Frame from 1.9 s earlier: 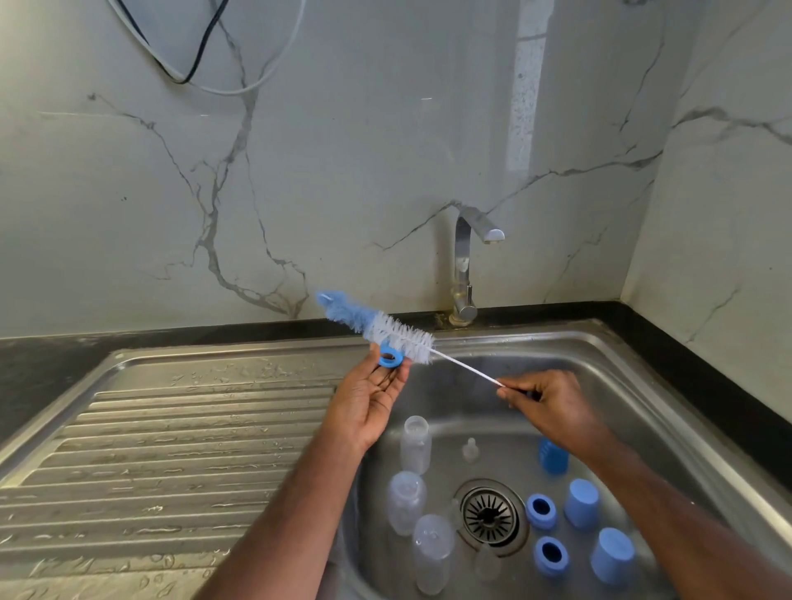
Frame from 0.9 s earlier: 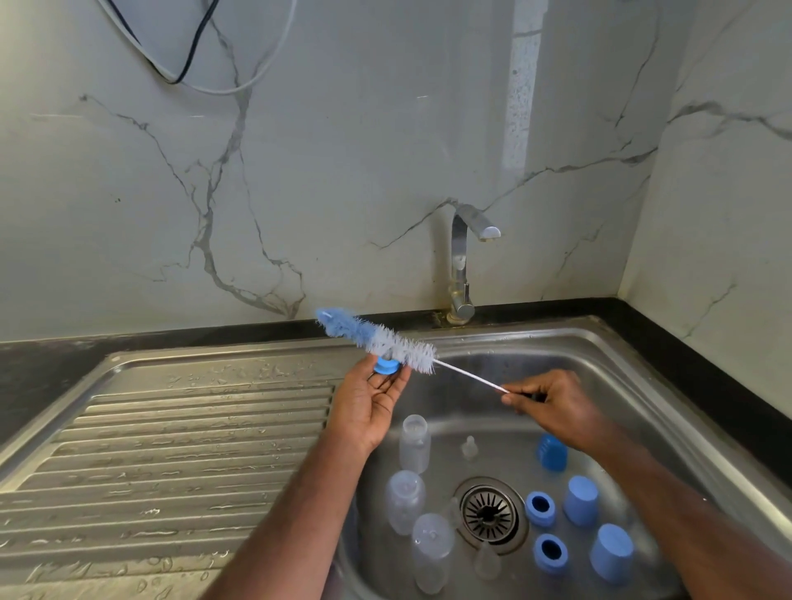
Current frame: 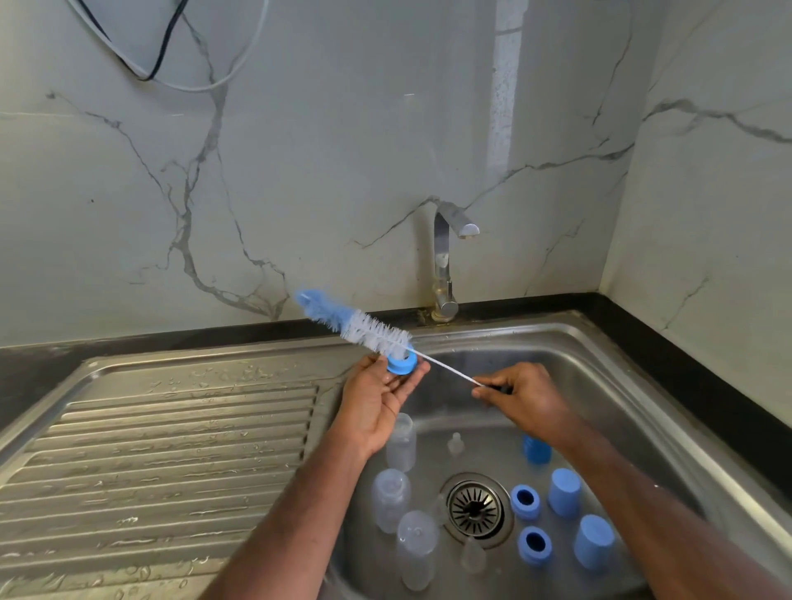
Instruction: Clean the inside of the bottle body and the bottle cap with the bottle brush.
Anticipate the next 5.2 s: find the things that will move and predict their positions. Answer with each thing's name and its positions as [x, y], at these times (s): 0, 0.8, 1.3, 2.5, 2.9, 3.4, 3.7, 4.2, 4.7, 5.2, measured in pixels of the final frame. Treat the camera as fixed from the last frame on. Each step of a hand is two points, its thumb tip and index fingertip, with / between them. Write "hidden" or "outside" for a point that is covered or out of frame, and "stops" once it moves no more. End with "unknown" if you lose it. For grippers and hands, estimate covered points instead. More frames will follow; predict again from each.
blue and white bottle brush: [384, 338] [466, 342] [464, 344] [410, 349] [398, 373] [396, 365] [389, 371] [393, 364] [388, 369] [378, 375]
bright blue bottle collar ring: [401, 361] [502, 428] [501, 438] stops
translucent deep blue bottle cap: [536, 449] [536, 449] [536, 449] [323, 347] [320, 351] [312, 351] [308, 352] [309, 350] [303, 350] [300, 348]
left hand: [395, 362]/[398, 346] [509, 450]/[497, 424] [503, 448]/[497, 414] [310, 346]/[320, 344] [316, 348]/[317, 340] [305, 349]/[313, 343] [308, 347]/[305, 336] [306, 349]/[311, 336] [296, 347]/[301, 333] [294, 349]/[296, 327]
right hand: [475, 397]/[468, 384] [553, 391]/[550, 387] [546, 392]/[544, 388] [505, 396]/[505, 393] [504, 400]/[495, 387] [495, 405]/[509, 398] [491, 379]/[502, 395] [496, 386]/[505, 407] [487, 393]/[498, 418] [487, 399]/[496, 421]

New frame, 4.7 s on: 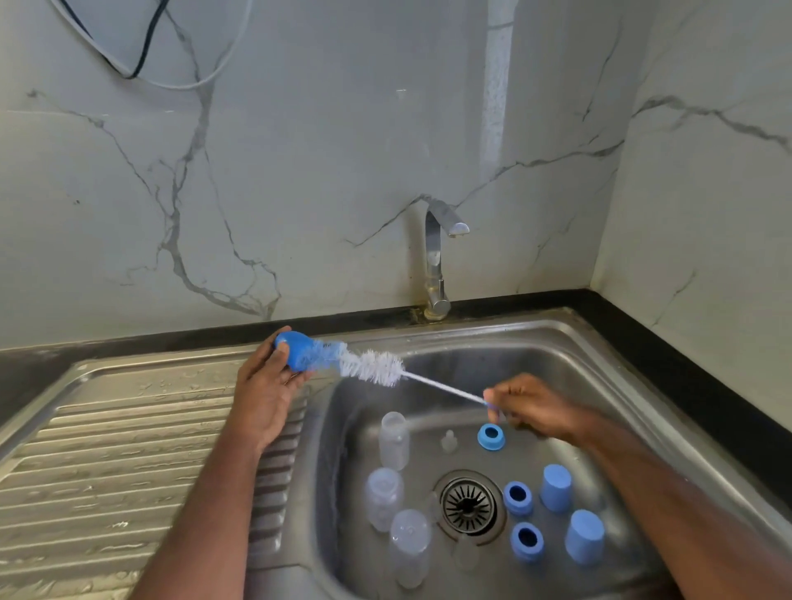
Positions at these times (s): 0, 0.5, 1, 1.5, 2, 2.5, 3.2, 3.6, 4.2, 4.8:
blue and white bottle brush: [380, 367] [370, 374] [371, 376] [380, 329] [379, 323] [378, 337] [370, 330] [362, 324] [378, 349] [374, 320]
translucent deep blue bottle cap: [295, 350] [292, 348] [288, 350] [320, 347] [372, 349] [360, 355] [357, 359] [376, 358] [354, 358] [375, 351]
left hand: [287, 347]/[293, 333] [286, 349]/[287, 327] [280, 350]/[282, 330] [304, 340]/[319, 335] [358, 342]/[364, 344] [348, 344]/[359, 339] [364, 343]/[369, 340] [354, 336]/[389, 345] [375, 360]/[367, 342] [390, 364]/[374, 338]
right hand: [479, 391]/[491, 415] [479, 397]/[488, 418] [472, 405]/[478, 414] [478, 390]/[472, 396] [465, 392]/[451, 380] [475, 396]/[463, 386] [463, 390]/[451, 385] [448, 388]/[435, 387] [478, 400]/[468, 402] [460, 386]/[448, 384]

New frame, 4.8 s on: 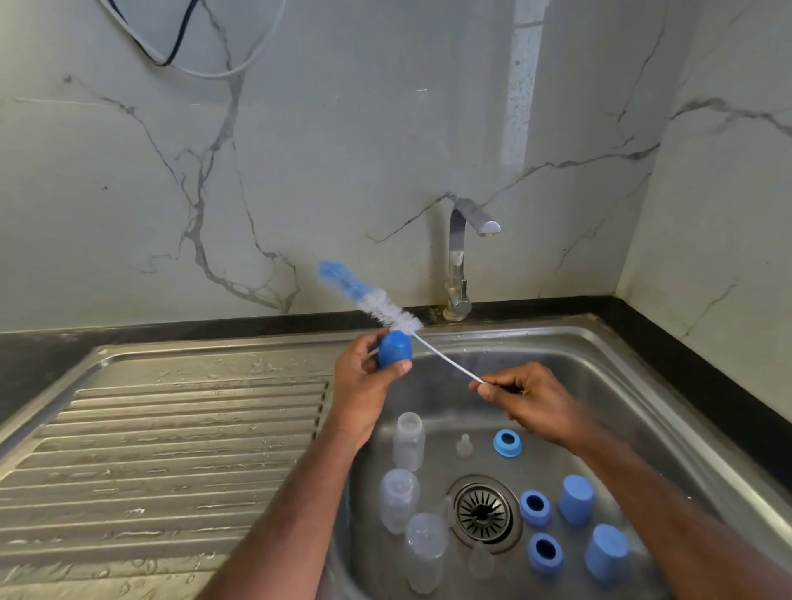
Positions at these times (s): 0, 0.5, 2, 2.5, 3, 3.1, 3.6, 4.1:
blue and white bottle brush: [395, 318] [403, 330] [491, 340] [451, 361] [433, 372] [430, 373] [428, 358] [407, 355]
translucent deep blue bottle cap: [395, 350] [374, 336] [556, 437] stops
clear baby bottle with printed picture: [398, 499] [398, 499] [398, 499] [398, 499] [398, 499] [399, 505] [397, 418] [273, 360]
left hand: [409, 364]/[394, 336] [360, 333]/[387, 330] [562, 451]/[549, 407] [446, 434]/[439, 420] [428, 484]/[405, 452] [420, 468]/[401, 457] [390, 404]/[383, 400] [246, 356]/[254, 352]
right hand: [481, 389]/[469, 387] [497, 400]/[484, 402] [581, 392]/[576, 386] [547, 404]/[543, 398] [533, 412]/[531, 410] [531, 413]/[530, 412] [529, 402]/[523, 399] [520, 402]/[512, 386]

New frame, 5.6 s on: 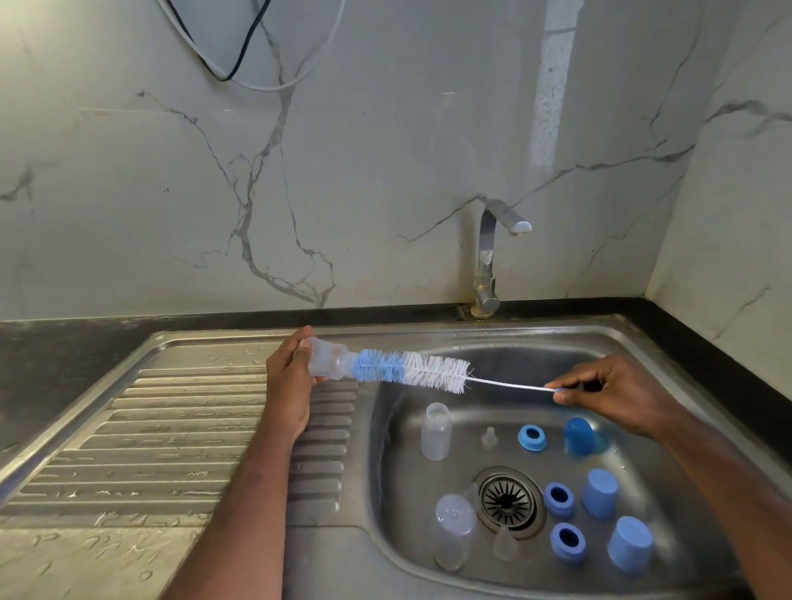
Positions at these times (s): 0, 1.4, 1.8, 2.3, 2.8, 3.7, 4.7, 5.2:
blue and white bottle brush: [439, 374] [394, 369] [413, 357] [400, 355] [395, 364] [392, 371] [384, 364] [447, 342]
clear baby bottle with printed picture: [325, 359] [322, 338] [338, 346] [325, 345] [326, 344] [326, 348] [313, 342] [284, 345]
left hand: [306, 343]/[314, 331] [314, 324]/[316, 319] [337, 335]/[324, 323] [318, 330]/[309, 328] [317, 336]/[315, 321] [309, 316]/[312, 325] [310, 329]/[298, 321] [263, 338]/[279, 339]
right hand: [556, 403]/[546, 388] [496, 407]/[502, 431] [522, 363]/[530, 368] [510, 370]/[515, 375] [503, 387]/[503, 394] [500, 402]/[518, 403] [494, 387]/[507, 396] [555, 377]/[563, 394]

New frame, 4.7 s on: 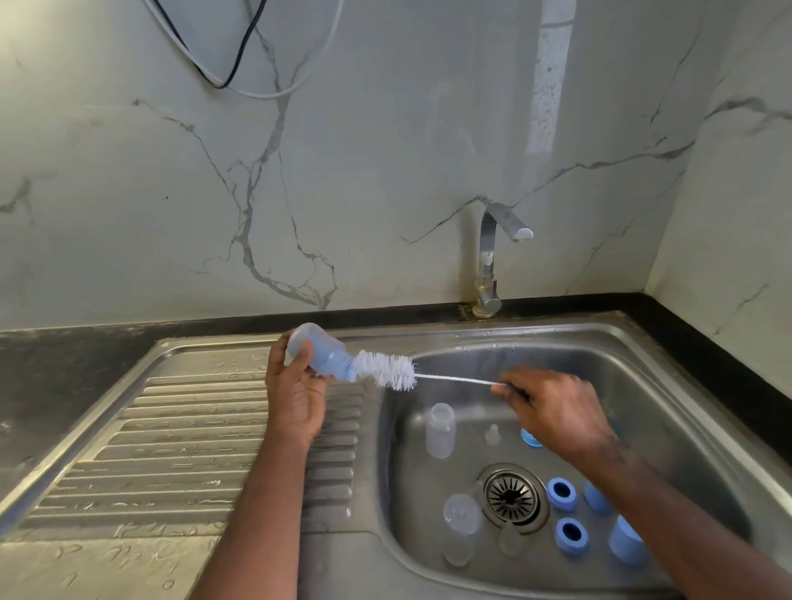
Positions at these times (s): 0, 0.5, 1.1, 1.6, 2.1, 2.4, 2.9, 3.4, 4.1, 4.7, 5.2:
blue and white bottle brush: [390, 370] [451, 346] [410, 340] [407, 337] [426, 357] [416, 325] [408, 337] [401, 321] [405, 309] [418, 297] [426, 326]
clear baby bottle with printed picture: [319, 351] [290, 352] [395, 360] [390, 358] [371, 357] [392, 349] [368, 355] [400, 363] [386, 333] [401, 339] [447, 374]
left hand: [316, 341]/[303, 330] [270, 348]/[285, 346] [384, 340]/[389, 330] [394, 336]/[395, 325] [377, 335]/[389, 331] [415, 355]/[398, 340] [391, 352]/[368, 345] [384, 341]/[421, 363] [377, 333]/[388, 327] [399, 340]/[406, 331] [464, 393]/[445, 367]
right hand: [498, 392]/[512, 400] [558, 380]/[566, 397] [501, 393]/[512, 414] [494, 394]/[503, 416] [513, 406]/[531, 430] [499, 384]/[513, 408] [495, 394]/[504, 412] [493, 381]/[502, 400] [490, 382]/[481, 392] [489, 380]/[491, 398] [504, 388]/[508, 407]

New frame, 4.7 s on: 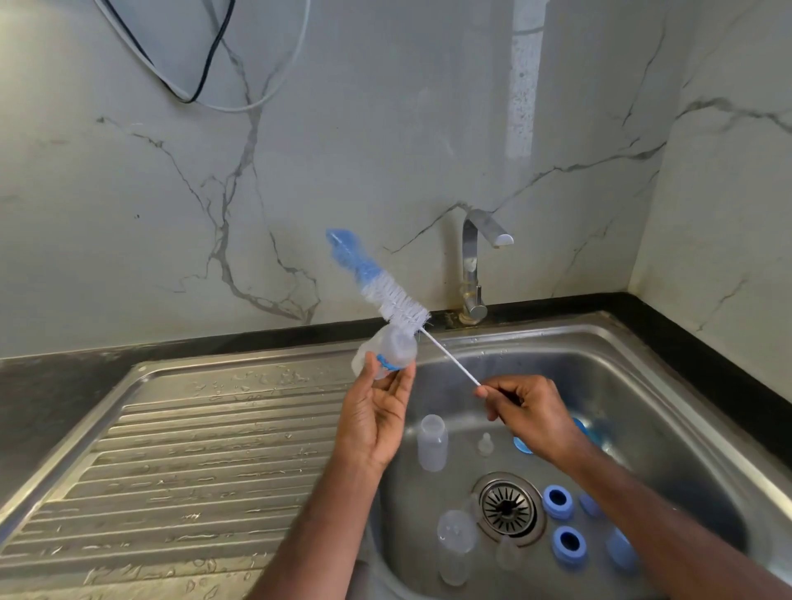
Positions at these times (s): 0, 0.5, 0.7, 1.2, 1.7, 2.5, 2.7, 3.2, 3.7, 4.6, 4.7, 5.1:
blue and white bottle brush: [401, 308] [411, 337] [418, 307] [421, 320] [427, 325] [441, 331] [456, 327] [448, 351] [448, 356] [455, 346] [453, 346] [441, 320]
clear baby bottle with printed picture: [385, 353] [436, 386] [453, 402] [433, 399] [436, 428] [453, 460] [447, 472] [441, 490] [440, 482] [447, 494] stops
clear silicone bottle nipple: [471, 507] [471, 507] [471, 507] [471, 507] [471, 507] [471, 507] [471, 507] [471, 507] [471, 507] [474, 508] [472, 508] [447, 386]
left hand: [381, 355]/[391, 343] [452, 405]/[432, 378] [470, 428]/[442, 390] [450, 413]/[430, 374] [446, 452]/[424, 411] [449, 486]/[454, 437] [436, 499]/[444, 446] [426, 518]/[444, 467] [427, 505]/[442, 448] [473, 502]/[487, 489] [465, 499]/[482, 491] [435, 391]/[441, 387]
right hand: [477, 390]/[480, 408] [493, 396]/[498, 416] [484, 392]/[482, 409] [495, 392]/[492, 408] [504, 392]/[501, 405] [520, 390]/[517, 404] [533, 388]/[530, 401] [531, 402]/[530, 415] [531, 404]/[531, 418] [535, 393]/[533, 406] [533, 393]/[530, 406] [529, 378]/[527, 387]

